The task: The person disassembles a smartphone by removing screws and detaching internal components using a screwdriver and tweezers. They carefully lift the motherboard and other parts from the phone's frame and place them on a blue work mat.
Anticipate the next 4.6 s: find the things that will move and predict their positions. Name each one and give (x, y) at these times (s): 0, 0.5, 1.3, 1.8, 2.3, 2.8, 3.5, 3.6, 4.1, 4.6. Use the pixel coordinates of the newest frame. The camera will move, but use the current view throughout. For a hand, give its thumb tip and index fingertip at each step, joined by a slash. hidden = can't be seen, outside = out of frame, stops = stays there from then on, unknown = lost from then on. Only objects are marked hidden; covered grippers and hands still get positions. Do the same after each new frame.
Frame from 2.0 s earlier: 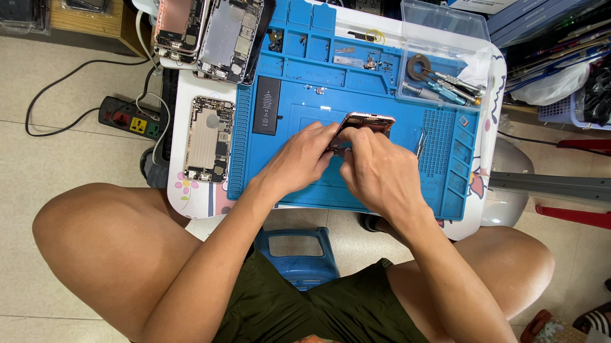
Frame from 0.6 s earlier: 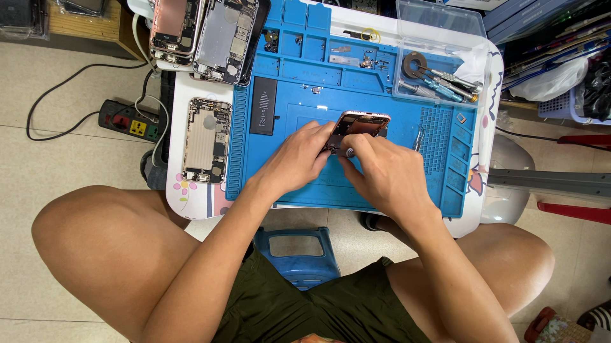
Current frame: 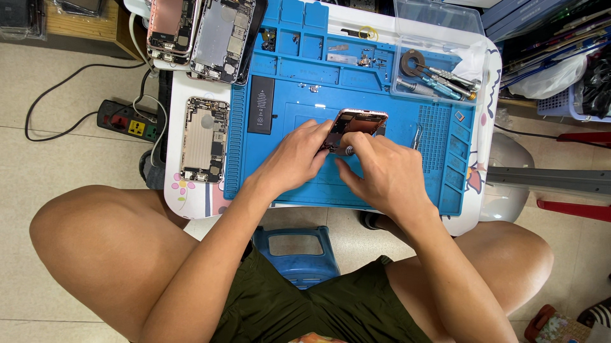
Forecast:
curved metal tweezers: (417, 137) (417, 137) (417, 137) (417, 137) (417, 137) (417, 137) (433, 163) (427, 167) (438, 194) (394, 188)
silver precision screwdriver: (348, 150) (350, 150) (351, 150) (353, 152) (490, 82) (456, 67) stops
left hand: (321, 149)/(338, 127) (320, 151)/(338, 127) (321, 151)/(338, 128) (321, 151)/(337, 130) (327, 152)/(340, 127) (328, 148)/(343, 129) (327, 148)/(344, 128) (328, 147)/(345, 124) (326, 149)/(337, 141) (322, 148)/(333, 139)
right hand: (343, 158)/(343, 144) (346, 158)/(348, 148) (346, 159)/(348, 148) (346, 159)/(351, 148) (475, 80)/(492, 64) (452, 68)/(449, 58) (422, 146)/(417, 139) (417, 149)/(415, 149) (433, 184)/(433, 177) (365, 184)/(350, 170)

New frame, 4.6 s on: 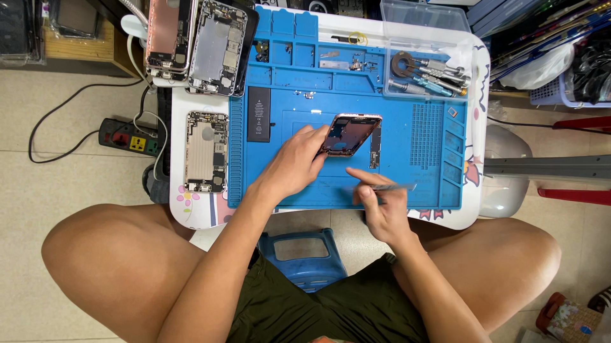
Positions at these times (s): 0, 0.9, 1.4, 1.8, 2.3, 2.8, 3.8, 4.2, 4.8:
rose gold phone housing: (350, 134) (351, 134) (351, 134) (351, 133) (351, 134) (349, 133) (354, 147) stops
curved metal tweezers: (390, 188) (351, 171) (350, 171) (352, 170) (352, 171) (427, 165) (407, 106) stops
left hand: (320, 152)/(330, 143) (320, 153)/(330, 140) (319, 154)/(330, 138) (319, 153)/(329, 142) (319, 153)/(328, 143) (321, 152)/(329, 146) (329, 152)/(338, 152) stops
right hand: (363, 184)/(348, 172) (344, 170)/(339, 166) (344, 170)/(338, 165) (344, 169)/(339, 164) (345, 170)/(339, 165) (396, 159)/(395, 159) (384, 107)/(377, 102) stops

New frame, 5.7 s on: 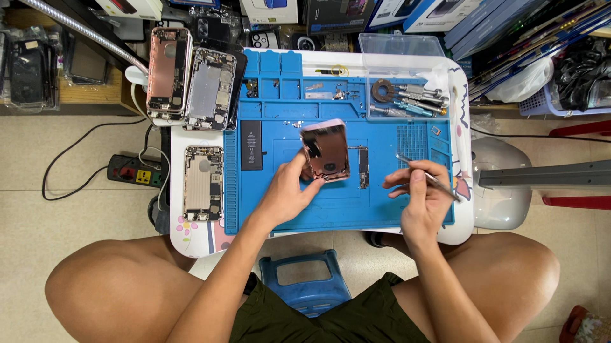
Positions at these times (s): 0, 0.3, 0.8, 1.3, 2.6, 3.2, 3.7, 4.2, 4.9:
rose gold phone housing: (326, 151) (329, 165) (345, 229) (336, 213) (323, 215) stops
curved metal tweezers: (428, 176) (395, 189) (388, 195) (403, 165) (346, 193) (344, 195) (345, 195) (357, 193) (355, 193)
left hand: (326, 180)/(323, 164) (357, 207)/(341, 177) (342, 220)/(343, 186) (333, 193)/(333, 167) (324, 186)/(322, 170) (321, 186)/(320, 170) (323, 186)/(320, 170) (326, 185)/(321, 171) (326, 188)/(321, 177)
right hand: (421, 169)/(412, 165) (369, 180)/(376, 177) (354, 204)/(357, 195) (419, 171)/(386, 152) (347, 190)/(339, 180) (342, 192)/(335, 186) (343, 192)/(336, 187) (359, 191)/(350, 182) (356, 192)/(348, 190)

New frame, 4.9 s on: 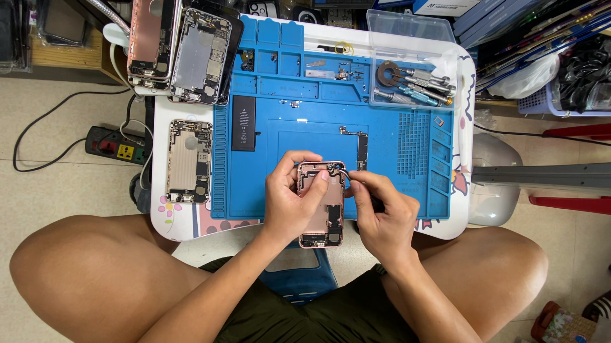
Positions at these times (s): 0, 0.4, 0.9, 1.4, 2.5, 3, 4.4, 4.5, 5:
rose gold phone housing: (321, 205) (319, 204) (322, 210) (320, 226) (337, 232) (346, 241) (334, 236) (334, 235) (321, 213)
curved metal tweezers: (355, 181) (355, 181) (358, 188) (370, 202) (375, 192) (372, 187) (367, 187) (367, 186) (363, 179)
left hand: (324, 175)/(320, 162) (323, 175)/(320, 162) (326, 179)/(322, 167) (327, 190)/(322, 177) (333, 202)/(338, 177) (345, 223)/(342, 180) (342, 217)/(340, 174) (340, 215)/(340, 173) (316, 175)/(327, 156)
right hand: (357, 180)/(348, 177) (356, 177)/(347, 174) (360, 188)/(352, 182) (381, 210)/(376, 188) (360, 191)/(358, 208) (354, 190)/(357, 212) (347, 190)/(353, 213) (348, 190)/(354, 213) (348, 178)/(356, 202)

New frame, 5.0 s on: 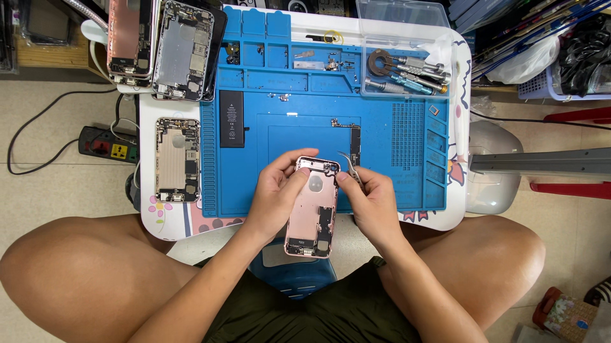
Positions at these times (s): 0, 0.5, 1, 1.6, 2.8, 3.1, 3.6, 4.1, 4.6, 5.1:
rose gold phone housing: (312, 208) (301, 193) (302, 193) (301, 193) (303, 194) (302, 193) (303, 193) (302, 194) (304, 195) (312, 235)
curved metal tweezers: (354, 172) (335, 180) (326, 179) (321, 175) (320, 176) (323, 177) (325, 178) (325, 180) (329, 179) (378, 202)
left hand: (306, 170)/(317, 150) (294, 164)/(296, 141) (295, 161)/(302, 140) (296, 161)/(301, 140) (295, 161)/(299, 141) (295, 163)/(298, 142) (295, 163)/(298, 143) (294, 163)/(299, 143) (297, 161)/(302, 143) (316, 201)/(310, 180)
right hand: (339, 171)/(348, 196) (330, 176)/(325, 174) (319, 175)/(314, 171) (318, 175)/(312, 162) (318, 174)/(310, 161) (320, 174)/(311, 161) (320, 173)/(311, 160) (319, 175)/(311, 161) (323, 173)/(314, 159) (346, 206)/(343, 200)

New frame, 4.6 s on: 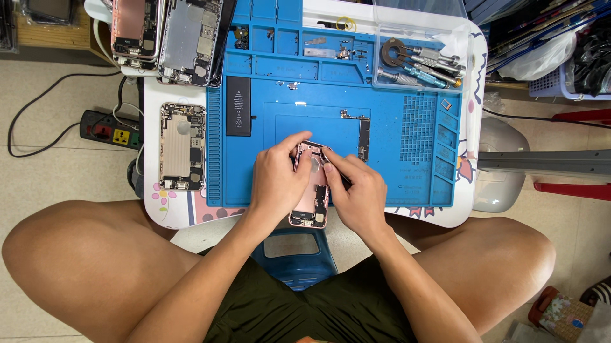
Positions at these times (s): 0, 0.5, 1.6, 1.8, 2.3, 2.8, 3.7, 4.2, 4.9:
rose gold phone housing: (311, 187) (321, 228) (318, 252) (319, 248) (311, 225) stops
curved metal tweezers: (337, 171) (389, 196) (393, 212) (393, 212) (386, 187) (360, 194) (356, 189) stops
left hand: (305, 153)/(311, 134) (327, 194)/(321, 171) (333, 212)/(320, 193) (333, 213)/(319, 195) (316, 187)/(307, 174) (311, 181)/(302, 168) (312, 185)/(302, 170) (314, 185)/(303, 169) (316, 187)/(307, 172)
right hand: (332, 165)/(323, 151) (356, 200)/(352, 193) (358, 229)/(353, 226) (357, 229)/(354, 227) (374, 186)/(388, 164) (338, 195)/(337, 171) (343, 183)/(336, 175) stops

